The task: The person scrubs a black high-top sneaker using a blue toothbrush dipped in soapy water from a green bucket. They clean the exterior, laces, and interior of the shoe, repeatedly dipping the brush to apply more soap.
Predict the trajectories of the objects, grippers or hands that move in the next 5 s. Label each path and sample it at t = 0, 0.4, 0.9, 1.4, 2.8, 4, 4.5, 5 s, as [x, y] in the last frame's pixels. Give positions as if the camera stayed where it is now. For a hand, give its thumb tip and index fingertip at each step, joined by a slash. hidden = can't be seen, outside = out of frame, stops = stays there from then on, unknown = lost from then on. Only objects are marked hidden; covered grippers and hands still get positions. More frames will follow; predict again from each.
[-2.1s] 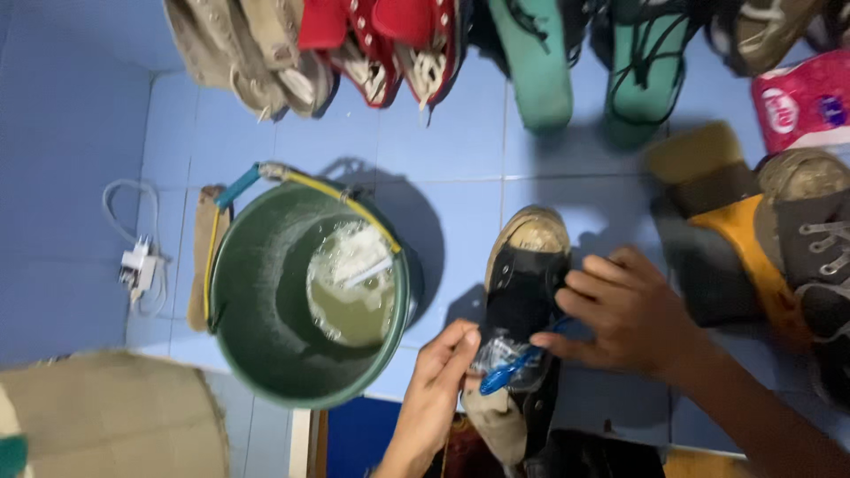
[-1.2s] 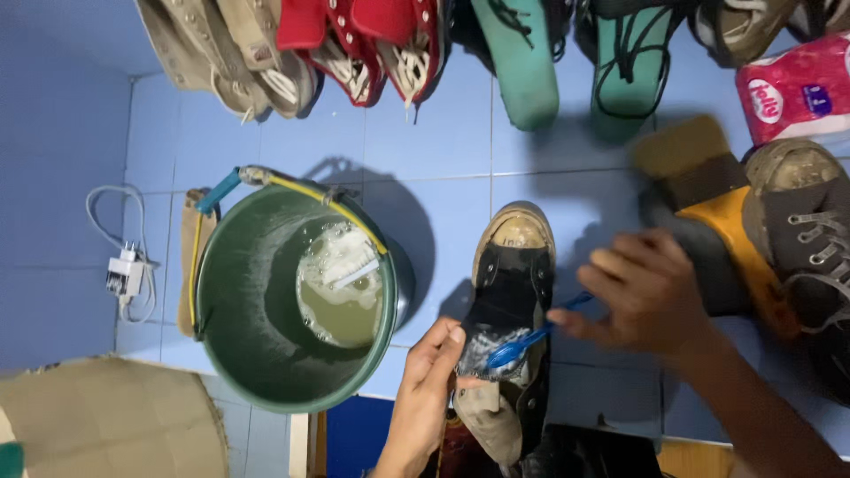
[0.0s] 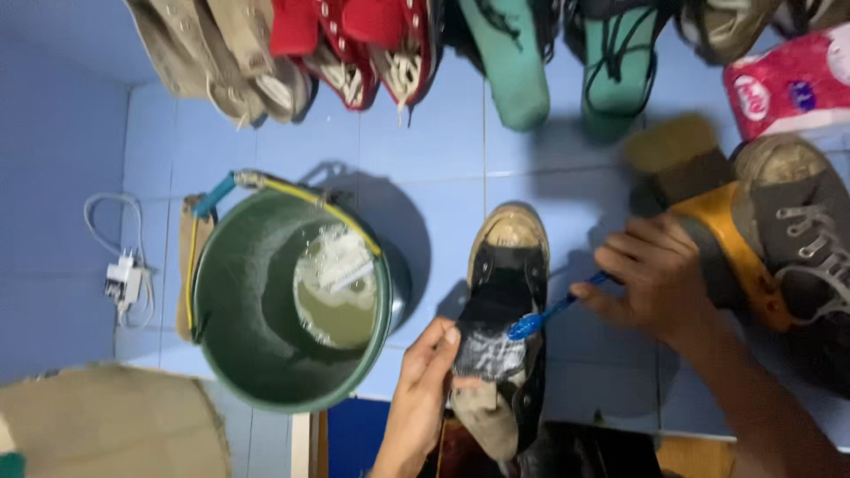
black high-top sneaker without laces: [502, 325] [501, 331] [510, 321] [550, 316] [506, 311] [488, 328] [499, 339] [501, 331]
blue toothbrush: [566, 300] [562, 283] [545, 372] [617, 332] [569, 232] [524, 249] [505, 286] [517, 276]
left hand: [455, 339]/[454, 367] [458, 342]/[451, 374] [525, 403]/[490, 316] [590, 402]/[570, 288] [462, 304]/[467, 283] [453, 314]/[470, 314] [470, 311]/[462, 335] [451, 307]/[461, 328]
right hand: [568, 311]/[598, 291] [550, 348]/[549, 300] [509, 352]/[520, 347] [558, 363]/[549, 334] [553, 269]/[535, 262] [500, 304]/[497, 298] [498, 303]/[514, 304] [534, 260]/[554, 270]

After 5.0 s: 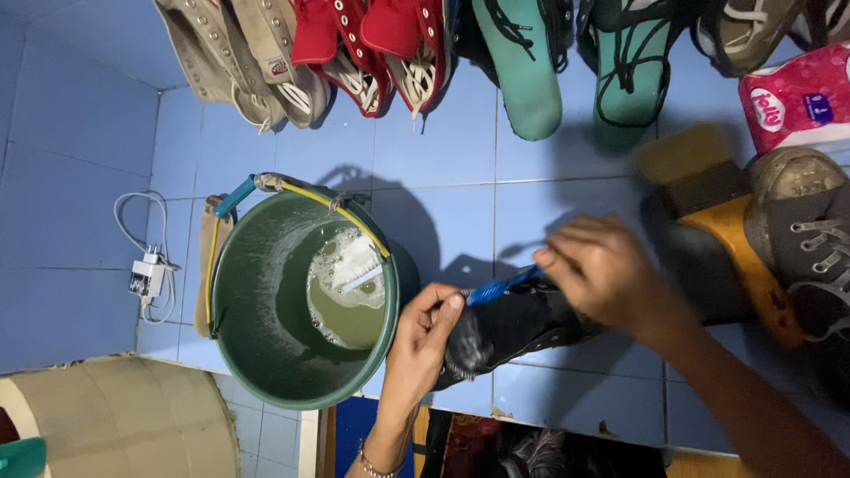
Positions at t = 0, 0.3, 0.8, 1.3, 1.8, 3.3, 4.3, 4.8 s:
black high-top sneaker without laces: [505, 329] [499, 321] [510, 317] [508, 307] [502, 293] [507, 251] [506, 247] [504, 238]
blue toothbrush: [523, 276] [539, 290] [513, 378] [522, 328] [492, 327] [499, 324] [507, 299] [497, 275]
left hand: [456, 304]/[465, 325] [450, 317]/[455, 340] [456, 330]/[452, 317] [465, 325]/[458, 330] [466, 310]/[467, 286] [448, 272]/[471, 221] [450, 289]/[446, 237] [443, 286]/[440, 235]
right hand: [540, 260]/[560, 271] [568, 317]/[577, 310] [544, 418]/[534, 379] [538, 393]/[522, 386] [515, 366]/[506, 364] [527, 360]/[532, 343] [527, 339]/[526, 340] [501, 337]/[512, 298]

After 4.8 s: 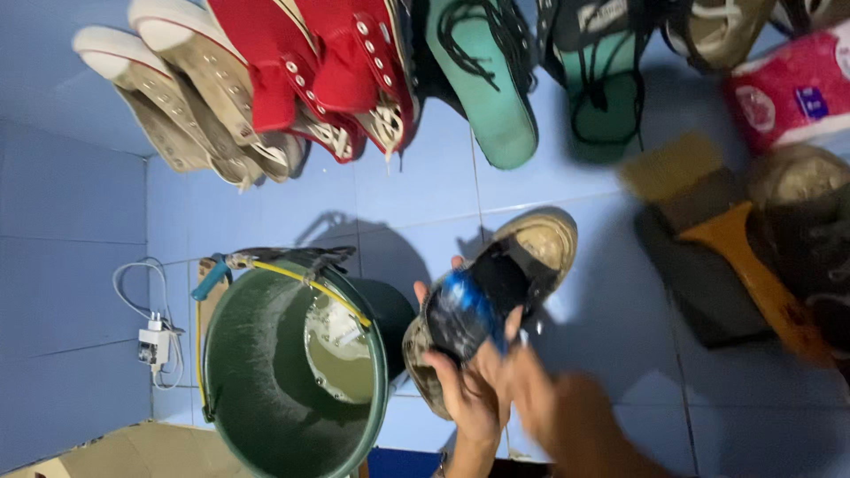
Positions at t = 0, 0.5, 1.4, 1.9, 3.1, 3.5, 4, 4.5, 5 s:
black high-top sneaker without laces: [489, 295] [487, 302] [489, 303] [488, 307] [495, 311] [477, 331] [489, 323] [500, 345] [501, 324]
blue toothbrush: [491, 325] [499, 323] [481, 361] [507, 342] [569, 363] [505, 335] [482, 304] [475, 349] [478, 299]
left hand: [430, 357]/[423, 298] [429, 354]/[419, 293] [430, 346]/[466, 293] [397, 332]/[451, 279] [448, 348]/[438, 321] [455, 361]/[453, 361] [450, 345]/[454, 335] [458, 349]/[462, 334] [456, 349]/[460, 329]
right hand: [503, 394]/[510, 348] [507, 375]/[511, 369] [504, 392]/[518, 392] [533, 382]/[546, 388] [605, 353]/[615, 357] [499, 285]/[532, 288] [469, 278]/[486, 273] [465, 284]/[482, 276] [470, 263]/[480, 255]

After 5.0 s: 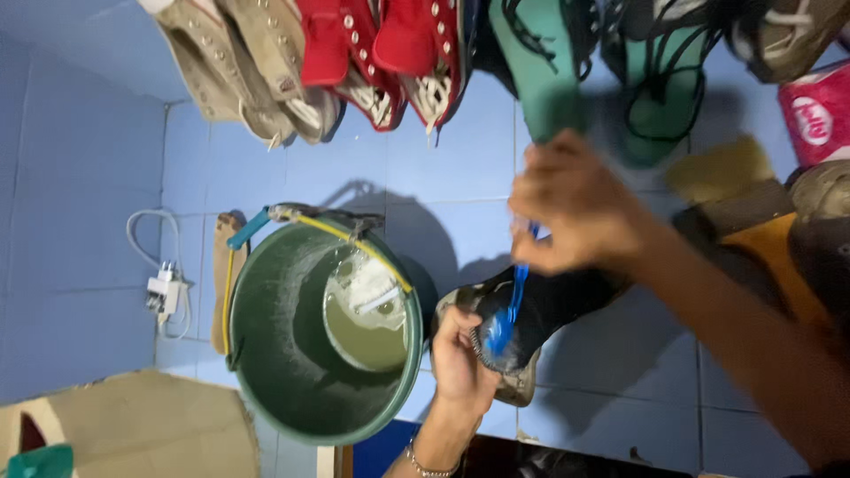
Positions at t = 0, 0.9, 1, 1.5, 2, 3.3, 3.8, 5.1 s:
black high-top sneaker without laces: [527, 311] [527, 327] [525, 305] [531, 315] [528, 307] [530, 319] [533, 314] [593, 305]
blue toothbrush: [519, 281] [525, 333] [540, 279] [566, 316] [539, 270] [553, 260] [518, 232] [652, 289]
left hand: [479, 331]/[484, 312] [478, 326]/[474, 325] [475, 325]/[467, 335] [481, 317]/[465, 339] [483, 322]/[484, 324] [481, 343]/[486, 365] [564, 386]/[496, 311] [568, 391]/[567, 346]
right hand: [514, 245]/[527, 238] [525, 258]/[549, 261] [539, 252]/[552, 252] [570, 253]/[594, 259] [544, 231]/[566, 227] [569, 234]/[585, 259] [562, 284]/[528, 270] [608, 377]/[616, 375]

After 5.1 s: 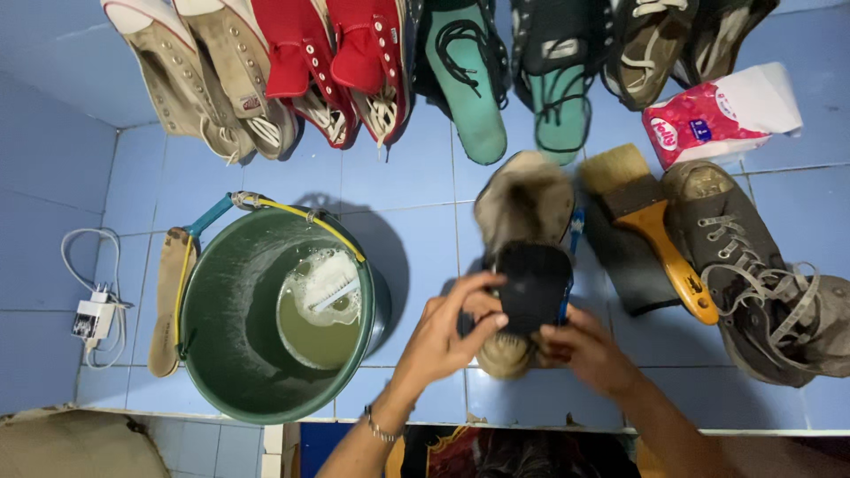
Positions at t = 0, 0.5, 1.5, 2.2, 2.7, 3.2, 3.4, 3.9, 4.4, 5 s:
black high-top sneaker without laces: [525, 266] [489, 302] [480, 300] [484, 299] [477, 295] [477, 294] [475, 297] stops
blue toothbrush: [572, 259] [576, 294] [488, 306] [481, 292] [555, 180] [532, 271] [522, 308] [515, 296] [526, 303] [537, 287]
left hand: [505, 324]/[502, 288] [483, 339]/[479, 338] [467, 303]/[471, 301] [453, 296]/[465, 301] [454, 307]/[465, 308] [453, 304]/[451, 312] [451, 310]/[442, 320] [433, 316]/[428, 329] [431, 312]/[431, 326] [449, 319]/[436, 307]
right hand: [544, 339]/[551, 337] [527, 362]/[535, 375] [488, 260]/[515, 259] [487, 231]/[516, 235] [588, 208]/[591, 228] [570, 308]/[565, 299] [557, 329]/[557, 315] [544, 322]/[548, 310] [572, 340]/[557, 334] [568, 281]/[574, 295]

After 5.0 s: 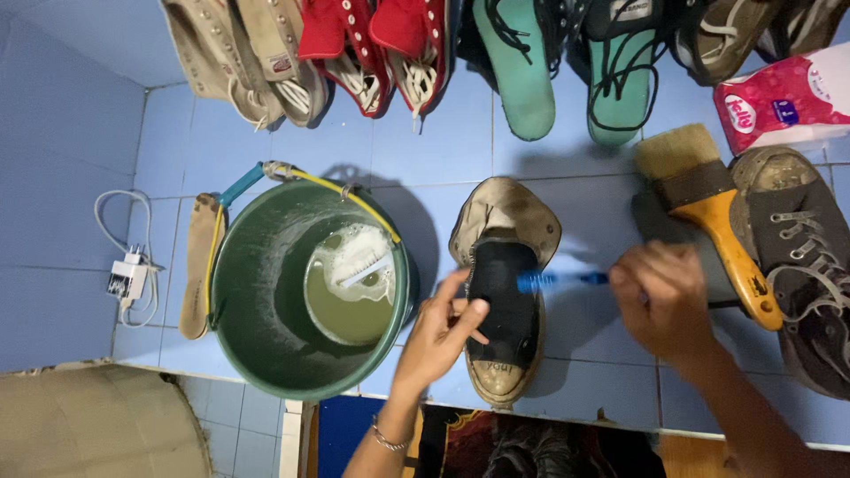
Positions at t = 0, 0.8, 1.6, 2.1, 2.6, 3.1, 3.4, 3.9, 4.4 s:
black high-top sneaker without laces: [505, 289] [503, 296] [505, 294] [501, 308] stops
blue toothbrush: [579, 279] [532, 292] [546, 296] [534, 197] [348, 293] [325, 296] [313, 298] [364, 312] [340, 285]
green bucket with yellow handle: [311, 288] [311, 288] [311, 288] [311, 288] [305, 291] [294, 292] [293, 290] [291, 291] [292, 299]
left hand: [482, 309]/[467, 293] [492, 295]/[481, 325] [497, 293]/[470, 325] [445, 360]/[444, 334] [253, 420]/[283, 365] [244, 413]/[284, 364] [248, 413]/[288, 364] [253, 415]/[289, 361] [408, 444]/[413, 422]
right hand: [617, 276]/[620, 290] [547, 247]/[571, 261] [572, 238]/[590, 258] [584, 189]/[571, 194] [387, 277]/[373, 280] [379, 255]/[391, 267] [356, 299]/[349, 303] [392, 286]/[399, 298] [367, 274]/[375, 266]

